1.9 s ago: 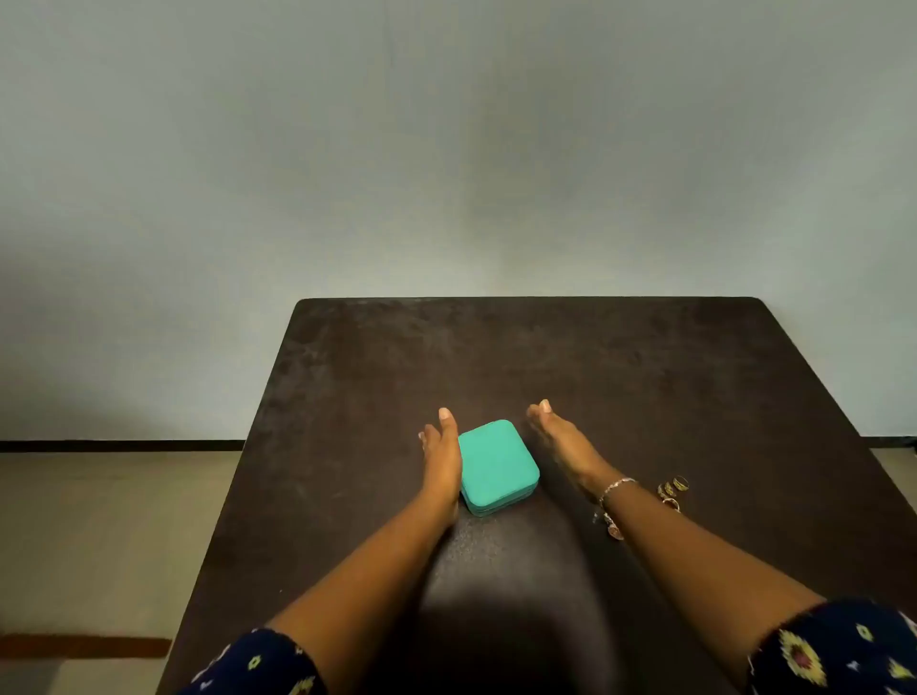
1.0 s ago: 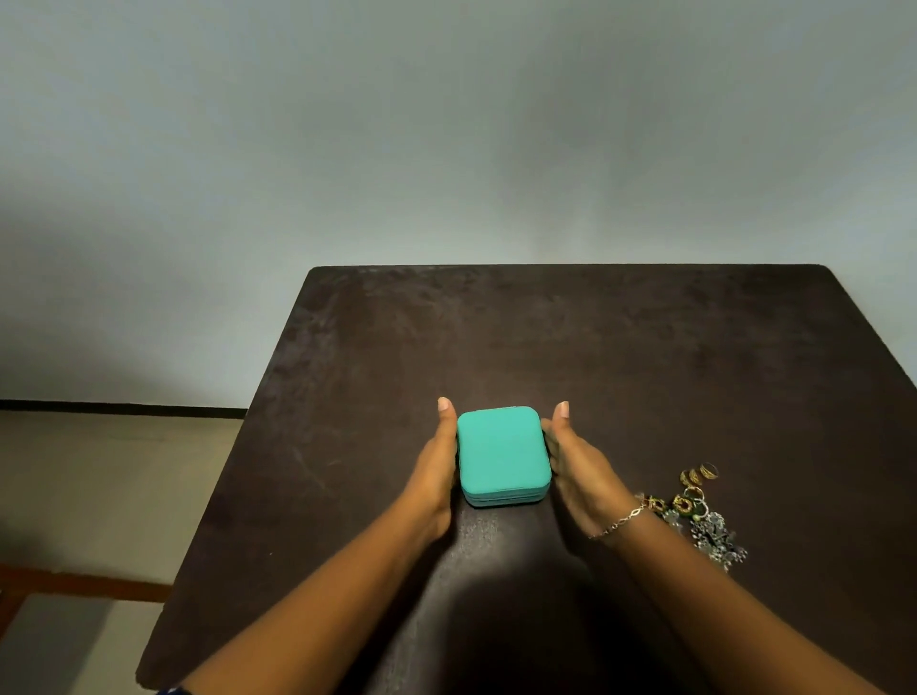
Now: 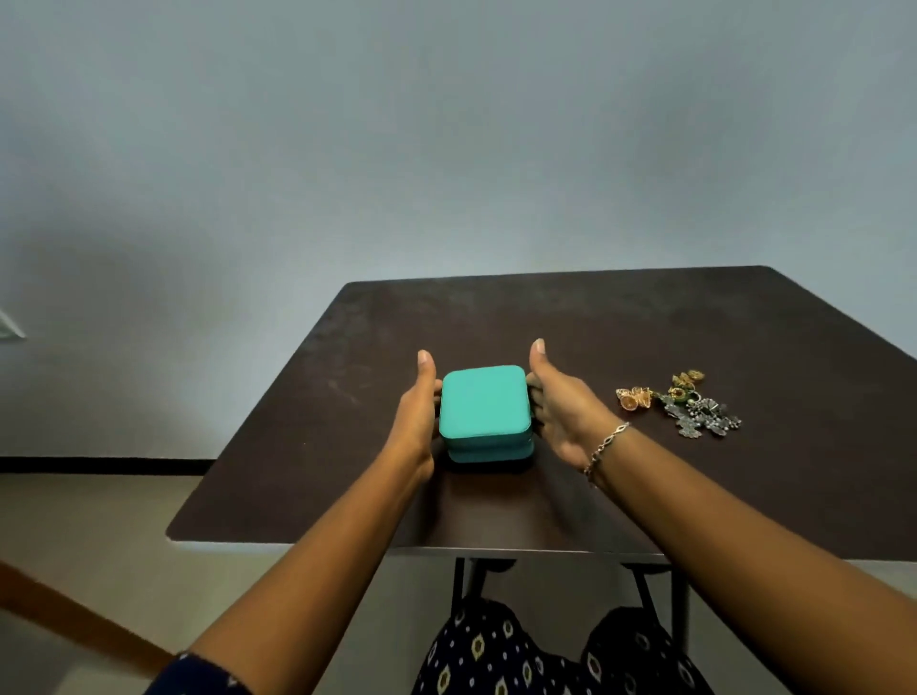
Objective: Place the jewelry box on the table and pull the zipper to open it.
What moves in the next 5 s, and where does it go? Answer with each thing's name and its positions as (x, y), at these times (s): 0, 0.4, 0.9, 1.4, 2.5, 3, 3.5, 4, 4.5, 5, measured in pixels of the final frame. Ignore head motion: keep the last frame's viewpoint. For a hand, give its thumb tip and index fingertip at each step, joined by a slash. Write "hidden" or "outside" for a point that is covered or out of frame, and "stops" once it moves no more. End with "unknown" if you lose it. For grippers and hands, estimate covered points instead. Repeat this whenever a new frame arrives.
left hand: (428, 350)/(474, 382) (454, 369)/(464, 385) (499, 437)/(460, 374) (496, 439)/(464, 381) (497, 441)/(466, 384) (496, 441)/(466, 383) (497, 440)/(465, 383) (497, 438)/(464, 381) (498, 436)/(457, 374) (530, 458)/(490, 473)
right hand: (532, 342)/(501, 383) (527, 354)/(494, 388) (543, 391)/(529, 375) (523, 397)/(494, 375) (511, 383)/(501, 385) (525, 381)/(522, 379) (543, 400)/(541, 398) (540, 443)/(537, 440) (523, 438)/(528, 437) (498, 382)/(508, 371)

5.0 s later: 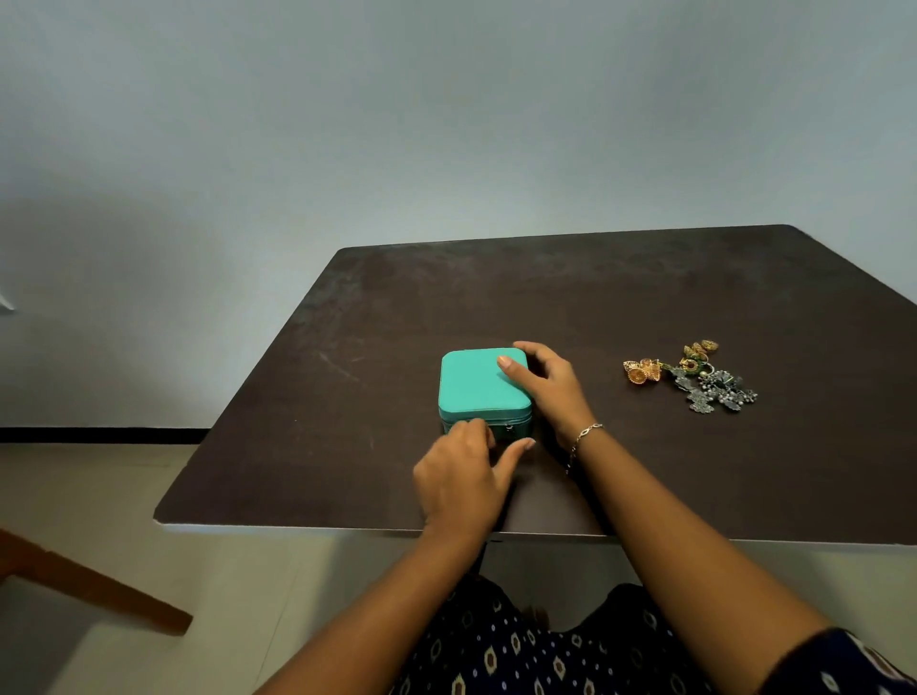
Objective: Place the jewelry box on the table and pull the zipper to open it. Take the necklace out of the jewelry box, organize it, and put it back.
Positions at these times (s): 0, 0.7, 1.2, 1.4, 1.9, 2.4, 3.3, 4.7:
left hand: (531, 440)/(489, 455) (518, 448)/(506, 457) (462, 428)/(449, 435) (441, 418)/(427, 427) (424, 396)/(412, 410) (430, 358)/(422, 368) (488, 429)/(457, 351) (488, 432)/(446, 357)
right hand: (498, 358)/(509, 345) (499, 366)/(514, 338) (500, 370)/(517, 340) (501, 370)/(516, 340) (499, 376)/(512, 342) (498, 377)/(512, 342) (497, 424)/(502, 359) (528, 289)/(531, 301)

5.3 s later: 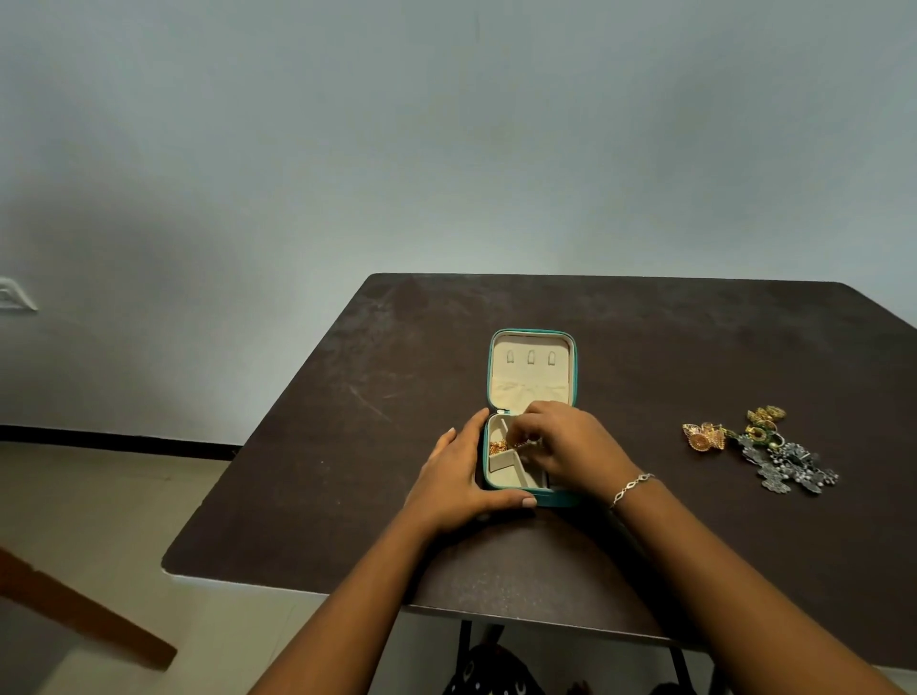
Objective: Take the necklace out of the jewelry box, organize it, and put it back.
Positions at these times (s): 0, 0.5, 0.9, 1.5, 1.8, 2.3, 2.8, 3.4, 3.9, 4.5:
thin rose-gold necklace with ring pendant: (516, 441) (517, 439) (523, 406) (520, 384) (521, 371) (535, 364) (527, 343) (553, 354) (623, 340) (709, 308)
left hand: (536, 494)/(489, 403) (537, 492)/(492, 401) (522, 410)/(530, 396) (509, 380)/(519, 374) (507, 362)/(515, 359) (501, 371)/(506, 374) (464, 303)/(466, 309) (452, 323)/(459, 329) (524, 393)/(533, 395) (641, 423)/(652, 417)
right hand: (517, 441)/(508, 434) (526, 429)/(520, 428) (529, 379)/(522, 383) (539, 329)/(539, 333) (557, 316)/(551, 322) (576, 309)/(572, 320) (593, 353)/(587, 358) (652, 363)/(648, 339) (733, 275)/(726, 240) (776, 170)/(768, 143)

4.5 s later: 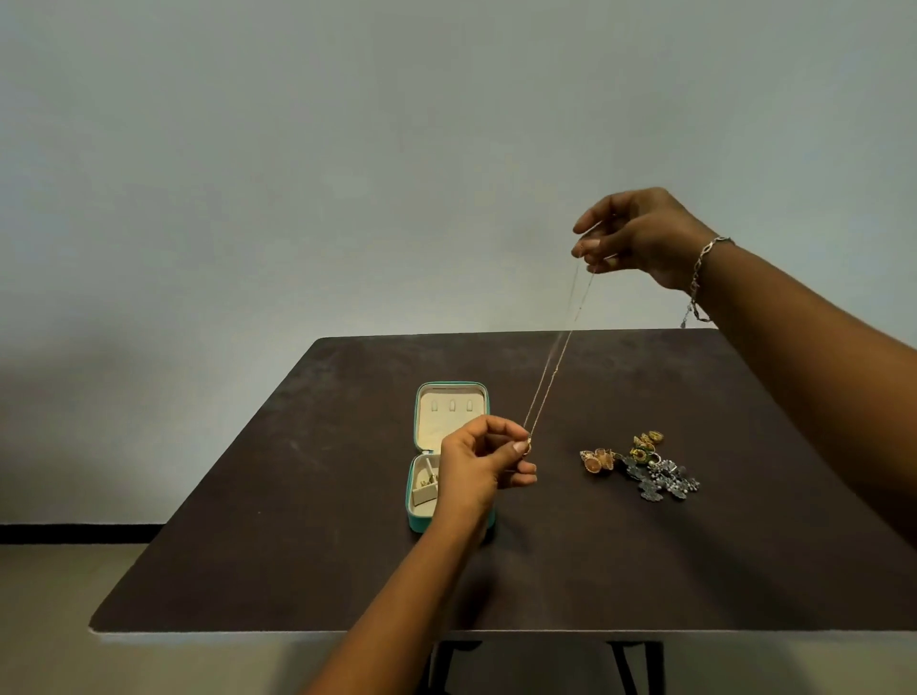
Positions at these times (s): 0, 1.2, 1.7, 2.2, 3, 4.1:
teal jewelry box: (444, 451) (444, 451) (444, 451) (444, 451) (453, 470) (451, 469)
thin rose-gold necklace with ring pendant: (557, 351) (538, 454) (537, 468) (536, 470) (536, 485) (536, 485)
gold chain necklace: (430, 482) (430, 482) (430, 482) (430, 482) (430, 482) (436, 461)
left hand: (523, 446)/(527, 438) (540, 517)/(554, 518) (540, 527)/(554, 526) (544, 522)/(548, 518) (412, 473)/(417, 466) (407, 461)/(415, 450)
right hand: (594, 253)/(581, 236) (534, 383)/(524, 385) (532, 412)/(520, 415) (526, 412)/(517, 412) (454, 448)/(447, 445) (438, 436)/(436, 436)

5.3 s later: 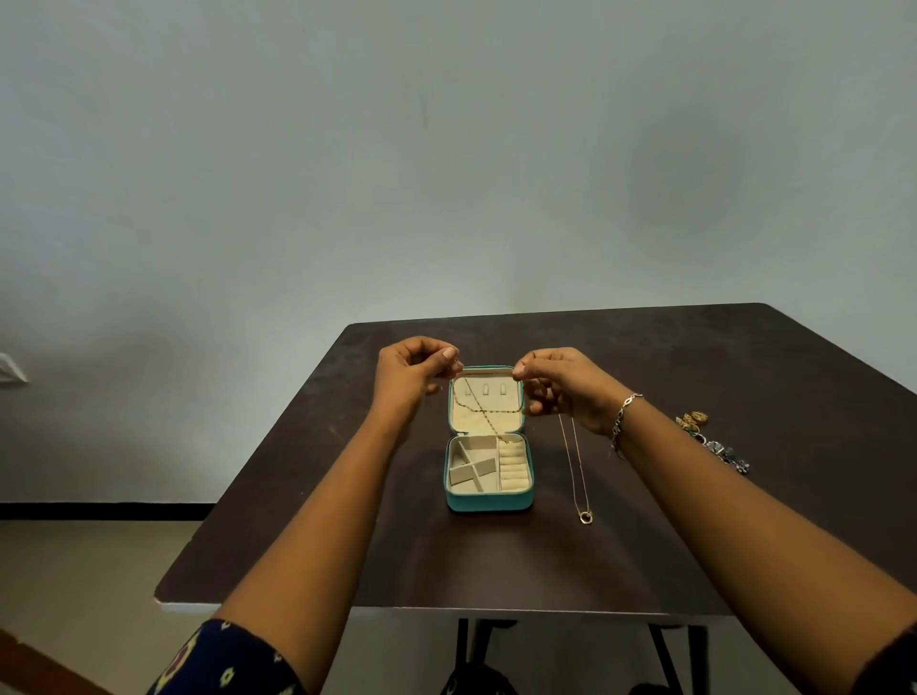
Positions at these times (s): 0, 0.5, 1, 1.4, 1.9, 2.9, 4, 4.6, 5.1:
gold chain necklace: (490, 404) (488, 384) (509, 360) (537, 368) (583, 336) (624, 390) (602, 446) (601, 443) (583, 447)
left hand: (449, 349)/(456, 352) (437, 326)/(441, 330) (447, 314)/(453, 317) (463, 354)/(467, 355) (512, 410)/(511, 411) (608, 481)/(614, 482) (629, 541)/(621, 525) (634, 515)/(627, 515) (489, 413)/(493, 417)
right hand: (512, 371)/(511, 381) (546, 413)/(541, 408) (557, 400)/(550, 412) (610, 338)/(605, 348) (633, 244)/(630, 257) (629, 304)/(630, 309) (580, 386)/(579, 389) (583, 390)/(582, 387) (533, 390)/(531, 386)

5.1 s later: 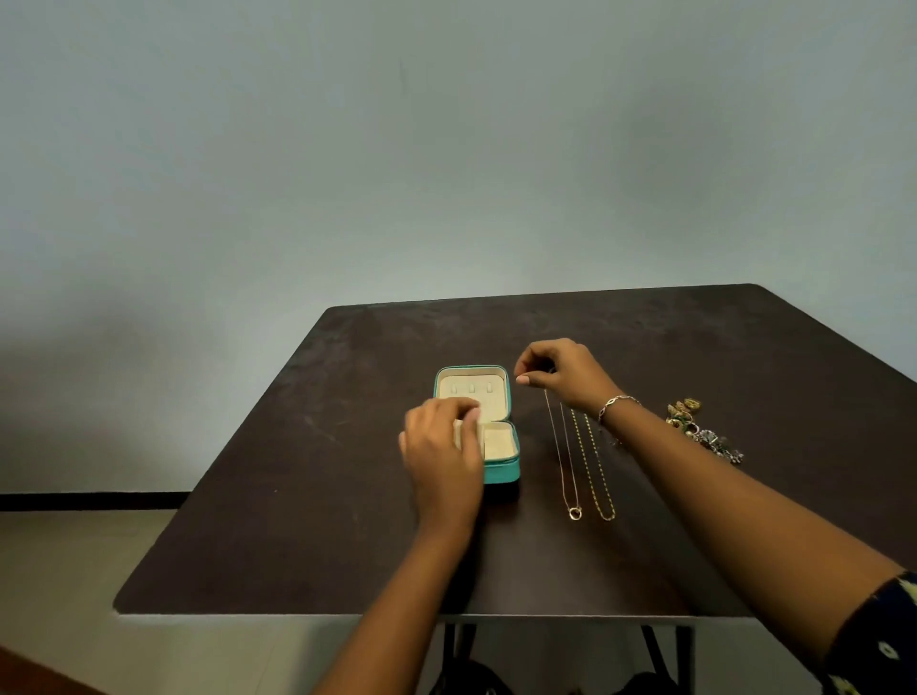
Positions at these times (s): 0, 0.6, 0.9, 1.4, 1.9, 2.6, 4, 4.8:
teal jewelry box: (484, 434) (473, 442) (472, 442) stops
thin necklace with pearl: hidden hidden hidden hidden hidden (428, 388) (457, 325) (496, 384)
left hand: (470, 406)/(475, 410) (427, 455)/(435, 441) (423, 454)/(429, 440) (416, 458)/(419, 439) (415, 459)/(419, 442) (427, 391)/(428, 387) (368, 240)/(373, 246) (447, 281)/(457, 270)
right hand: (518, 379)/(516, 374) (468, 436)/(457, 433) (454, 437)/(443, 434) (438, 434)/(439, 429) (442, 429)/(439, 438) (427, 367)/(423, 377) (521, 336)/(514, 348) (548, 362)/(538, 378)

